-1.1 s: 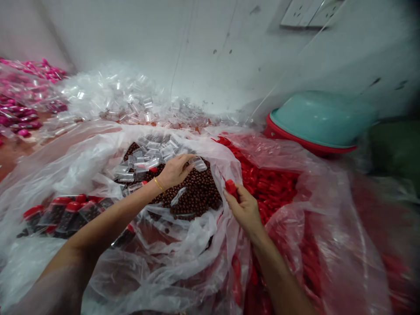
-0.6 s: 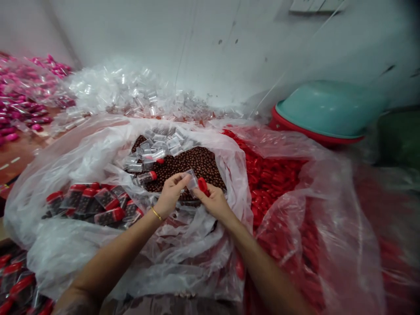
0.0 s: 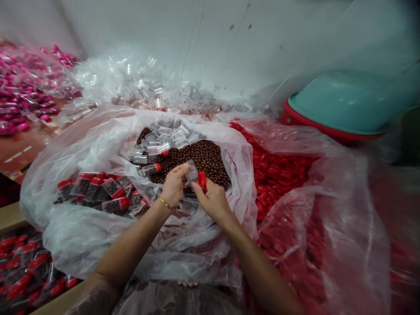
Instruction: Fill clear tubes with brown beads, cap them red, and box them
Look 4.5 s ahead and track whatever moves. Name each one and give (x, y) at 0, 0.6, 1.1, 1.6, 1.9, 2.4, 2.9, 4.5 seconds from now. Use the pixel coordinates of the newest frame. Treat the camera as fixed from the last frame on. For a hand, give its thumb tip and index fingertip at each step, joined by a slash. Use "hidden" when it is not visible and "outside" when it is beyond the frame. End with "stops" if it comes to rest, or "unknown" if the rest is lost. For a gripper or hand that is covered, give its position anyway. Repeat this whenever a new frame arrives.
clear plastic tube: (189, 171) (173, 171) (189, 153) (185, 167) (191, 188) (190, 198) (189, 207) (99, 186)
red cap: (202, 179) (229, 176) (229, 177) (230, 175) (211, 179) (197, 193) (195, 202) (103, 180)
clear plastic tube: (194, 176) (219, 181) stops
left hand: (181, 160)/(180, 162) (178, 173)/(174, 176) (196, 155)/(193, 156) (190, 171)/(187, 165) (196, 195)/(197, 187) (200, 206)/(197, 199) (200, 214)/(196, 209) (117, 188)/(108, 187)
right hand: (193, 188)/(197, 194) (224, 179)/(225, 175) (224, 178)/(222, 178) (230, 177)/(221, 178) (214, 181)/(201, 178) (201, 201)/(194, 183) (200, 213)/(191, 194) (259, 178)/(262, 173)

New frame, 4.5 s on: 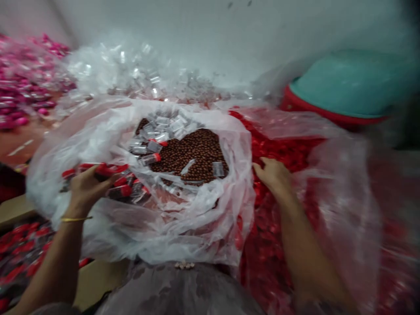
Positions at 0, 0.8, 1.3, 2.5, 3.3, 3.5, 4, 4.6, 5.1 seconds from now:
clear plastic tube: (100, 174) (193, 201) (198, 203) hidden hidden hidden hidden hidden hidden
red cap: (104, 169) (197, 193) (198, 195) hidden hidden hidden hidden hidden hidden
clear plastic tube: (218, 169) (218, 169) (218, 169) (218, 169) (203, 160) (179, 155) (195, 147) (193, 159) (188, 180)
red cap: hidden hidden hidden hidden (262, 172) (261, 170) (261, 170) (254, 177) (230, 186)
red cap: hidden hidden hidden hidden hidden hidden hidden (242, 168) (214, 179)
left hand: (118, 176)/(109, 176) (201, 204)/(200, 204) (203, 203)/(202, 205) (173, 181)/(177, 178) (200, 165)/(200, 160) (181, 158)/(176, 156) (196, 151)/(198, 151) (196, 164)/(197, 158) (192, 187)/(193, 177)
right hand: (256, 165)/(260, 161) (196, 211)/(193, 184) (196, 207)/(193, 186) (257, 162)/(259, 163) (261, 173)/(262, 165) (260, 172)/(261, 165) (260, 172)/(260, 165) (243, 173)/(246, 168) (218, 183)/(220, 179)

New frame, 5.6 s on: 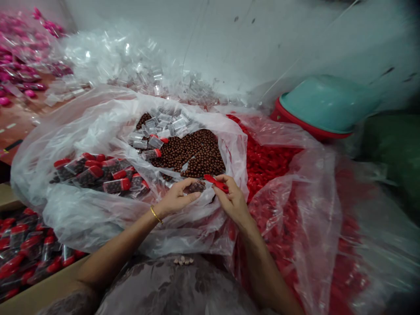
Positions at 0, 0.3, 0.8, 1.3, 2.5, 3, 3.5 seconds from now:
clear plastic tube: (196, 186) (199, 185) (197, 186) (199, 187) (195, 198) (198, 212) hidden
red cap: (221, 186) (214, 188) (222, 168) (211, 175) (203, 195) (204, 210) hidden
red cap: (209, 179) (220, 193) (218, 183) hidden (220, 195) hidden hidden
left hand: (202, 193)/(203, 185) (205, 191)/(205, 187) (207, 193)/(205, 187) (207, 193)/(204, 192) (209, 206)/(205, 205) (209, 220)/(204, 219) (205, 227)/(203, 221)
right hand: (215, 186)/(215, 179) (208, 194)/(210, 187) (218, 179)/(221, 173) (217, 182)/(209, 168) (230, 178)/(210, 172) (198, 185)/(185, 178) (188, 199)/(181, 185)

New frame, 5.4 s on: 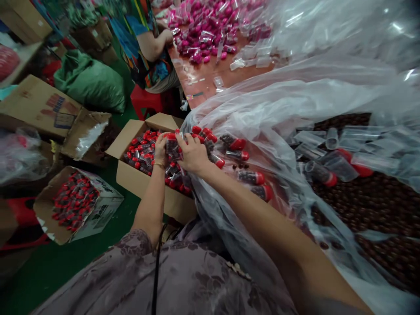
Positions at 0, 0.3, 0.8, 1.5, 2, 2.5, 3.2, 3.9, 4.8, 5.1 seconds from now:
bunch of filled red-capped tubes: (174, 147) (167, 160) (163, 160) (162, 154) hidden hidden hidden hidden hidden hidden
bunch of filled red-capped tubes: (223, 147) (223, 147) (223, 147) (218, 151) (173, 154) (171, 158) (169, 159) hidden hidden hidden
filled red-capped tube: (251, 177) (251, 177) (251, 177) (251, 177) (251, 177) (245, 175) (250, 177) (255, 179) (203, 172) (158, 154)
left hand: (167, 135)/(169, 134) (159, 150)/(158, 148) (180, 168)/(178, 161) (220, 170)/(217, 141) (167, 154)/(167, 149) (179, 168)/(179, 158) (162, 153)/(158, 146) (214, 175)/(224, 173) (203, 174)/(205, 167) (166, 150)/(161, 149)
right hand: (180, 162)/(178, 136) (188, 156)/(188, 144) (231, 172)/(236, 154) (221, 161)/(224, 139) (180, 154)/(181, 146) (236, 174)/(231, 163) (255, 194)/(259, 176) (258, 185)/(260, 175) (207, 143)/(210, 135) (268, 190)/(267, 182)

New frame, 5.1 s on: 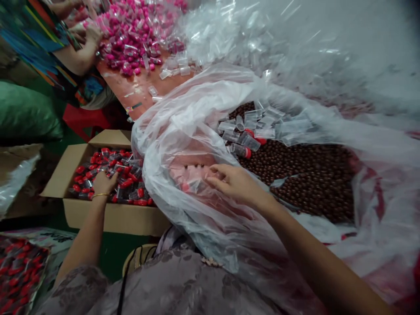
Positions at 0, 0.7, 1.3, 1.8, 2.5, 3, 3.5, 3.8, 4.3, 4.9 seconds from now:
large translucent plastic bag: (226, 171) (245, 175) (234, 172) (231, 168) stops
partly filled red-capped tube: (241, 151) (241, 151) (241, 151) (249, 147) (198, 156) stops
clear plastic tube: hidden hidden hidden hidden hidden hidden hidden (281, 178) (307, 182) (358, 180)
left hand: (118, 171)/(112, 170) (203, 131)/(195, 112) (155, 138)/(150, 129) (159, 154)/(140, 120) (213, 174)/(219, 171) (248, 138)/(252, 139) unknown
right hand: (208, 178)/(208, 172) (207, 173)/(220, 143) (271, 165)/(266, 161) (254, 152)/(251, 152) (247, 144)/(248, 141) (285, 180)/(286, 168) outside outside outside outside

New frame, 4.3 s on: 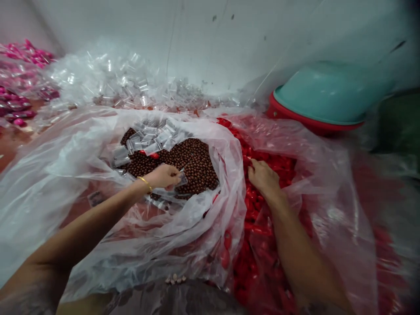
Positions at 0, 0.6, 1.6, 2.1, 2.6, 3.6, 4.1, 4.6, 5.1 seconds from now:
clear plastic tube: (180, 178) (201, 162) (192, 169) (188, 187) (184, 195) (187, 214) (185, 233) (78, 198) hidden
red cap: (250, 163) (264, 159) (212, 161) (201, 177) (195, 186) (194, 213) (190, 232) (86, 193) (82, 194)
left hand: (181, 182)/(179, 185) (205, 167)/(202, 162) (197, 180)/(194, 170) (194, 192)/(192, 186) (190, 199)/(191, 196) (190, 223)/(189, 217) (189, 234)/(188, 227) (100, 193)/(87, 190) (158, 172)/(168, 172)
right hand: (249, 167)/(249, 160) (260, 167)/(258, 163) (207, 163)/(207, 169) (200, 185)/(195, 175) (200, 194)/(192, 179) (198, 198)/(184, 191) (184, 206)/(176, 185) (254, 199)/(254, 191) (250, 194)/(253, 189)

